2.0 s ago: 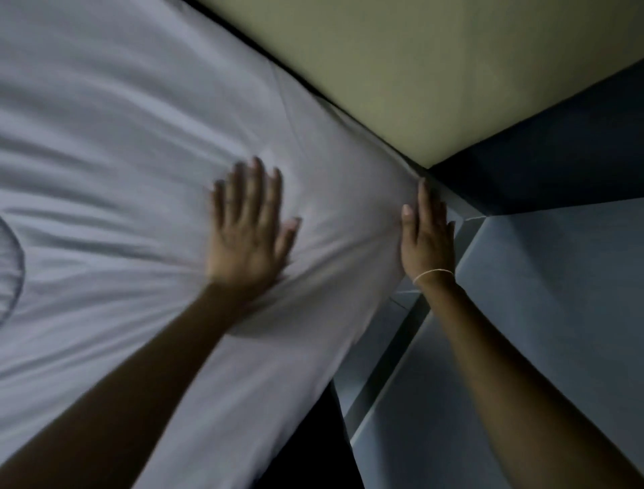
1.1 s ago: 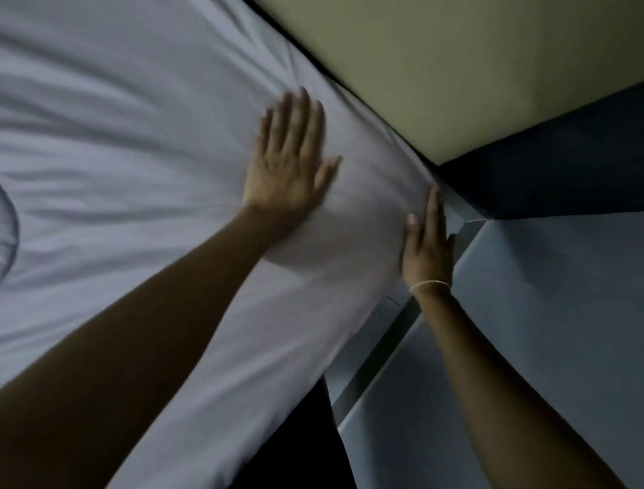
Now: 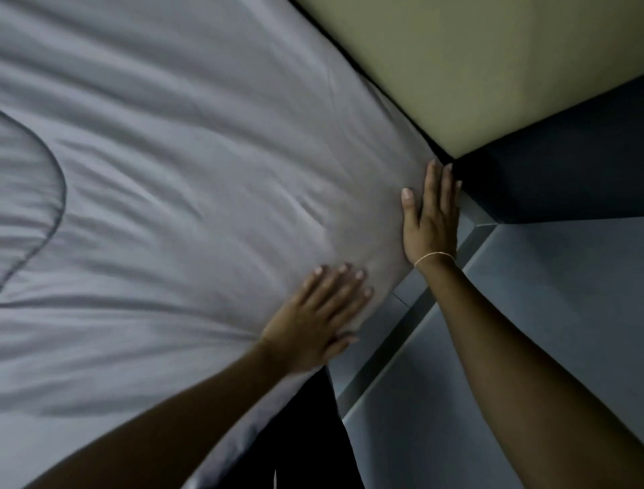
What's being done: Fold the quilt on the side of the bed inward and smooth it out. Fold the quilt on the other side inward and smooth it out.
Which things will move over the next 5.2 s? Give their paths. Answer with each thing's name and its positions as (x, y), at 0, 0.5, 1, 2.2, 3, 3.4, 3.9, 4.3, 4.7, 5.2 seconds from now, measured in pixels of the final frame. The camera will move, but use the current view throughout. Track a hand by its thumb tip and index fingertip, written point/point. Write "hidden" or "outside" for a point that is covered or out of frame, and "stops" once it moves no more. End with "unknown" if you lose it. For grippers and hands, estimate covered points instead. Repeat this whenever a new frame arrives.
grey-beige quilt: (181, 202) (100, 220) outside stops
left hand: (355, 329)/(364, 284) (343, 350)/(355, 314) (12, 488)/(29, 362) unknown
right hand: (409, 189)/(436, 163) (410, 217)/(437, 188) (241, 308)/(296, 202) unknown

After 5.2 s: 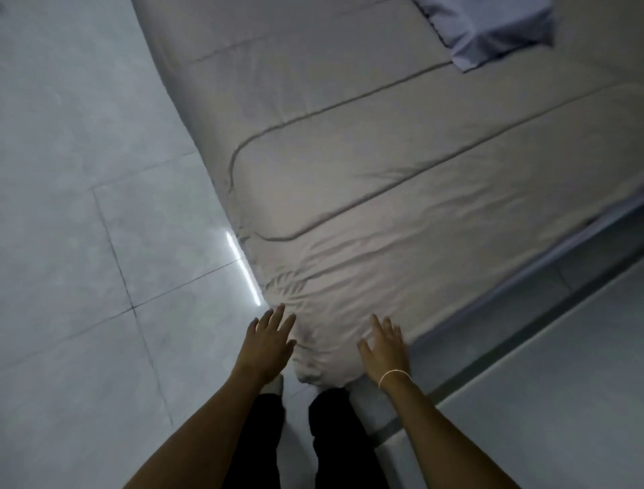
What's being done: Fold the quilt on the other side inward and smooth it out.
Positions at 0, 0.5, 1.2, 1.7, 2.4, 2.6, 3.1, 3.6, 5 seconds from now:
grey-beige quilt: (392, 141) (369, 215) (373, 227) (365, 240) (365, 234) (367, 239) (365, 241) (362, 238) (403, 99)
left hand: (287, 362)/(287, 331) (316, 317)/(321, 290) (323, 328)/(327, 308) (339, 312)/(341, 286) (337, 268)/(336, 245) (341, 270)/(341, 246) (348, 358)/(358, 333) (341, 296)/(342, 272) (111, 169)/(108, 129)
right hand: (359, 340)/(373, 314) (352, 339)/(355, 318) (378, 357)/(387, 344) (382, 325)/(396, 312) (367, 278)/(381, 264) (384, 290)/(398, 277) (423, 340)/(439, 342) (376, 300)/(393, 287) (273, 181)/(304, 148)

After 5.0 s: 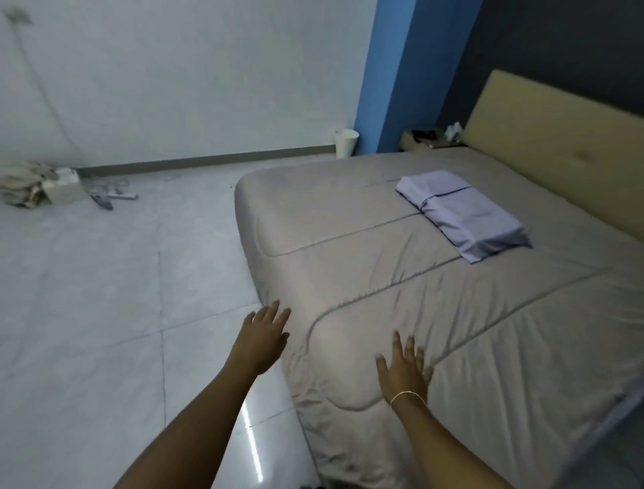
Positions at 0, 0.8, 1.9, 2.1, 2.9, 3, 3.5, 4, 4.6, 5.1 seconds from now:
grey-beige quilt: (443, 277) (443, 277) (443, 277) (443, 277) (294, 176) (292, 177) (287, 174) (283, 181) (294, 179) (302, 180)
left hand: (282, 340)/(283, 315) (230, 195)/(229, 184) (219, 141)/(223, 138) (231, 140)/(237, 137) (256, 172)/(254, 174) (253, 172)/(252, 174) (274, 169)/(279, 168) (242, 181)/(252, 180) (275, 175)/(283, 173) (249, 176)/(256, 179)
right hand: (379, 353)/(397, 330) (290, 201)/(302, 191) (258, 158)/(270, 156) (262, 154)/(274, 153) (264, 181)/(275, 183) (261, 181)/(271, 184) (279, 174)/(289, 177) (253, 184)/(264, 183) (283, 184)/(292, 184) (246, 186)/(255, 187)

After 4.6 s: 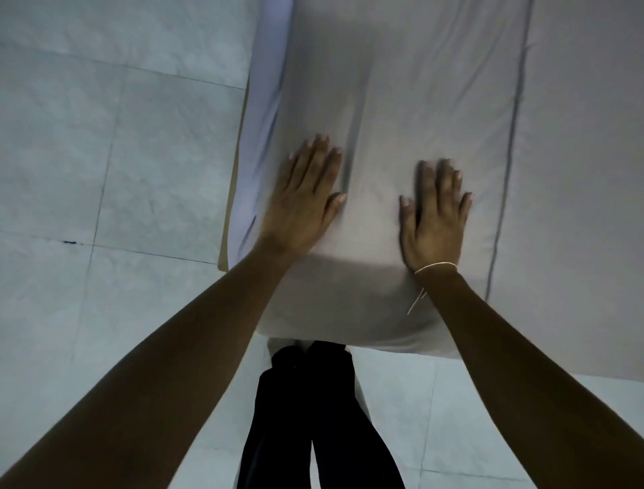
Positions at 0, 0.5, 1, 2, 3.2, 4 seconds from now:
grey-beige quilt: (478, 161) (525, 140) (638, 21) stops
left hand: (340, 194)/(331, 154) (318, 304)/(311, 269) outside/(309, 10) unknown
right hand: (409, 197)/(429, 164) (345, 326)/(346, 287) (604, 120)/(592, 12) unknown

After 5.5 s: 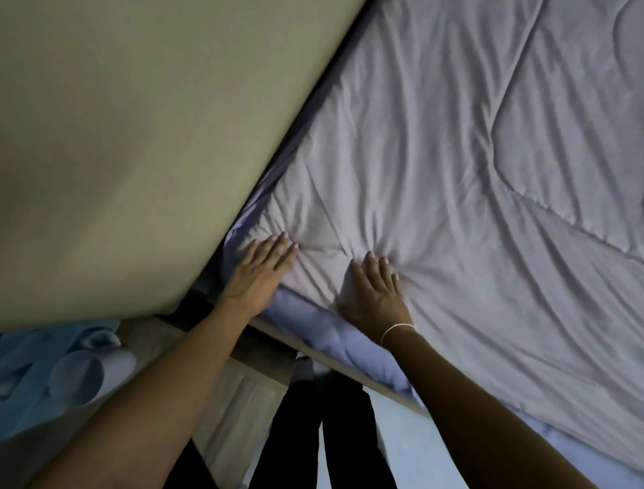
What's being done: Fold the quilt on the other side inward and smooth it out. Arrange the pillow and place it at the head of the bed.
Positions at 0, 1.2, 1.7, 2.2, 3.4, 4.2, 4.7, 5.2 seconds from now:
grey-beige quilt: (483, 202) (442, 234) (440, 226) (428, 231) (455, 219) outside stops
left hand: (269, 279)/(283, 257) (280, 270)/(275, 242) (313, 231)/(316, 193) (262, 287)/(248, 262) (271, 328)/(255, 294) outside outside outside
right hand: (340, 308)/(355, 265) (349, 296)/(354, 264) (376, 274)/(372, 248) (303, 317)/(298, 287) (347, 358)/(345, 324) outside outside outside

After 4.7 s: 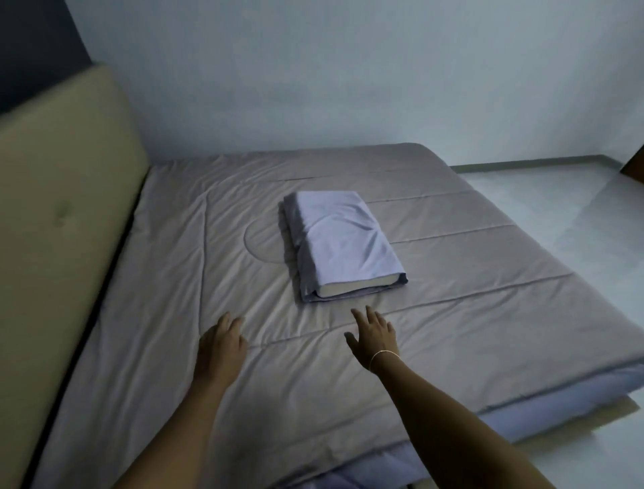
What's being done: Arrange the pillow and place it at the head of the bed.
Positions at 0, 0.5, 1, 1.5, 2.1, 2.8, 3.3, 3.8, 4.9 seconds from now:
pillow in lavender pillowcase: (342, 242) (342, 242) (342, 242) (342, 239) (348, 245) (354, 265) (351, 272) (360, 294) (362, 313)
left hand: (238, 338)/(239, 322) (289, 320)/(287, 307) (328, 327)/(323, 315) (342, 287)/(330, 262) (336, 285)/(337, 281) (318, 322)/(306, 305) (331, 326)/(327, 332) (316, 374)/(317, 379) (363, 324)/(352, 311)
right hand: (347, 333)/(354, 309) (385, 313)/(390, 292) (422, 300)/(424, 281) (381, 286)/(375, 264) (395, 281)/(390, 278) (429, 306)/(420, 296) (409, 323)/(413, 327) (444, 344)/(441, 344) (374, 331)/(372, 316)

